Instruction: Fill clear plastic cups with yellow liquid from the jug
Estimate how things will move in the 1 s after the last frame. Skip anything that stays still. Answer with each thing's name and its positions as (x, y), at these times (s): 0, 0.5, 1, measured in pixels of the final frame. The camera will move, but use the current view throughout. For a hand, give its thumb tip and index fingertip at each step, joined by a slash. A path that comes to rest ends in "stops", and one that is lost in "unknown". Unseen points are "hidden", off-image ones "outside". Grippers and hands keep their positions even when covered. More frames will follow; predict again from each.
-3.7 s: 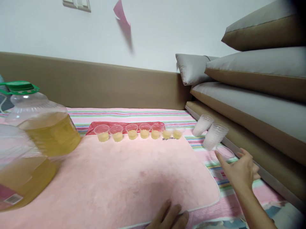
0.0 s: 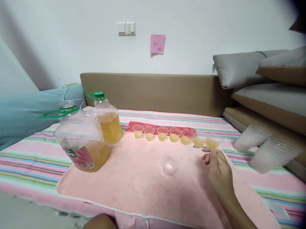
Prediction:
right hand: (213, 150)/(206, 161) (214, 154)/(211, 153) (210, 153)/(208, 153)

